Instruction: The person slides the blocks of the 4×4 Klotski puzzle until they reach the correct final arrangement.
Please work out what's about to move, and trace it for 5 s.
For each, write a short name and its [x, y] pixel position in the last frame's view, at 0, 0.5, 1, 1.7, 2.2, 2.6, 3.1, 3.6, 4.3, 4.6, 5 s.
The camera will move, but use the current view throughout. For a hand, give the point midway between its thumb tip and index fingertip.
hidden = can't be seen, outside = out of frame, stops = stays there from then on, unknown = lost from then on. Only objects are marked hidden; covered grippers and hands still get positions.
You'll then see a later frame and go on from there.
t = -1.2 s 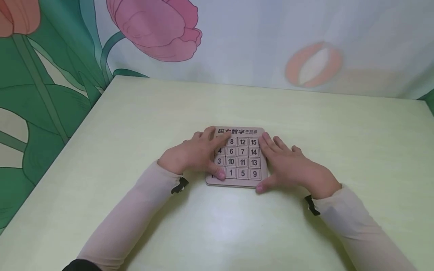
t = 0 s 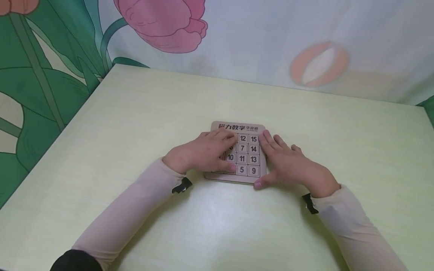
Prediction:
wooden tile numbered 8: [231, 138] [228, 138] [221, 137] hidden hidden hidden hidden hidden hidden hidden hidden
wooden tile numbered 12: [243, 139] [243, 139] [243, 139] [243, 139] [243, 139] [242, 138] [237, 138] [232, 138] stops
wooden tile numbered 15: [254, 139] [254, 139] [254, 139] [254, 139] [254, 139] [254, 139] [254, 139] [253, 139] [242, 138] stops
left hand: [236, 150] [233, 149] [228, 147] [240, 146] [243, 147] [244, 150] [241, 148] [236, 146] [236, 147] [240, 148] [239, 150]

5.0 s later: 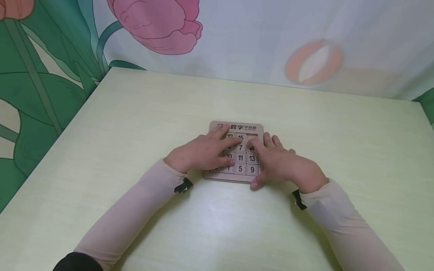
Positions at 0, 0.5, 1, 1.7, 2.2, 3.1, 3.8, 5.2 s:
wooden tile numbered 14: [252, 148] [252, 143] [252, 138] stops
wooden tile numbered 13: [252, 158] [252, 158] [252, 158] [252, 156] [252, 148] stops
wooden tile numbered 9: [252, 169] [252, 169] [252, 169] [252, 169] [252, 169] [252, 165] [251, 158] [252, 158]
wooden tile numbered 5: [240, 169] [240, 169] [240, 169] [240, 169] [240, 169] [240, 169] [240, 169] [252, 169]

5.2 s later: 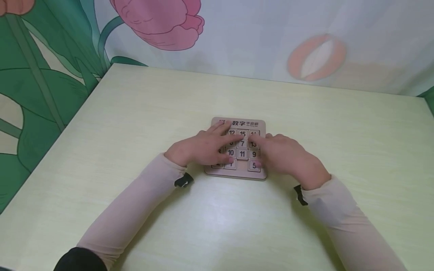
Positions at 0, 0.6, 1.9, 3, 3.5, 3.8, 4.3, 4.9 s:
wooden tile numbered 1: [231, 164] [241, 165] stops
left hand: [237, 147] [242, 147] [239, 149] [233, 155] [230, 150] [230, 147] [229, 146] [226, 148]

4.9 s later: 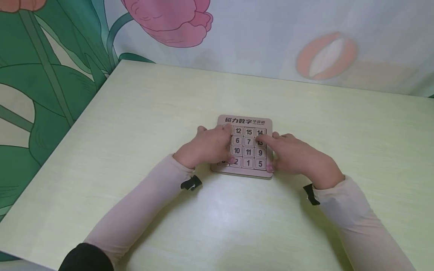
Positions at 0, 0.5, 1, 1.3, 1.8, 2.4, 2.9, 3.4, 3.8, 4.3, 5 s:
wooden tile numbered 12: [238, 131] [238, 131] [238, 131] [238, 131] [228, 131] hidden hidden hidden hidden hidden hidden
wooden tile numbered 15: [249, 132] [249, 132] [249, 132] [249, 132] [249, 132] [249, 132] [247, 132] [239, 132] stops
wooden tile numbered 14: [260, 133] [260, 133] [260, 133] [260, 133] [260, 133] [260, 133] [260, 133] [260, 133] [260, 133] [253, 132] [249, 132]
left hand: [232, 146] [231, 149] [238, 144] [239, 145] [234, 149] [236, 146] [244, 146] stops

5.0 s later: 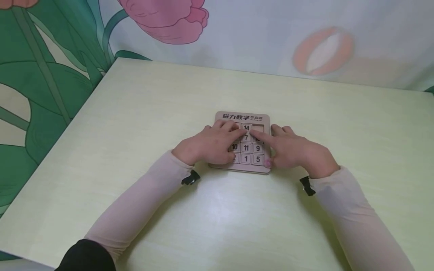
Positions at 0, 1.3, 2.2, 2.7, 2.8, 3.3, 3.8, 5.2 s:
wooden tile numbered 13: [258, 138] [258, 128] stops
wooden tile numbered 9: [258, 148] [258, 148] [258, 148] [258, 145] [258, 144] [258, 141] [258, 138] hidden
left hand: [238, 141] [238, 142] [224, 135] [223, 136] unknown
right hand: [254, 146] [257, 145] [258, 154] [257, 153] [257, 152] [257, 149] [256, 148] [247, 147]

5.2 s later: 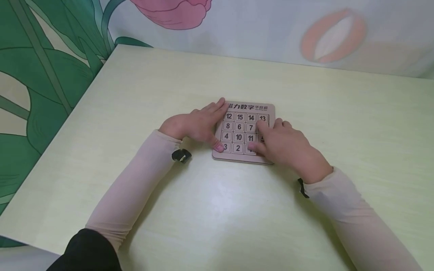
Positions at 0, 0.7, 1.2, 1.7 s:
wooden tile numbered 1: [251, 149] [262, 150] hidden hidden

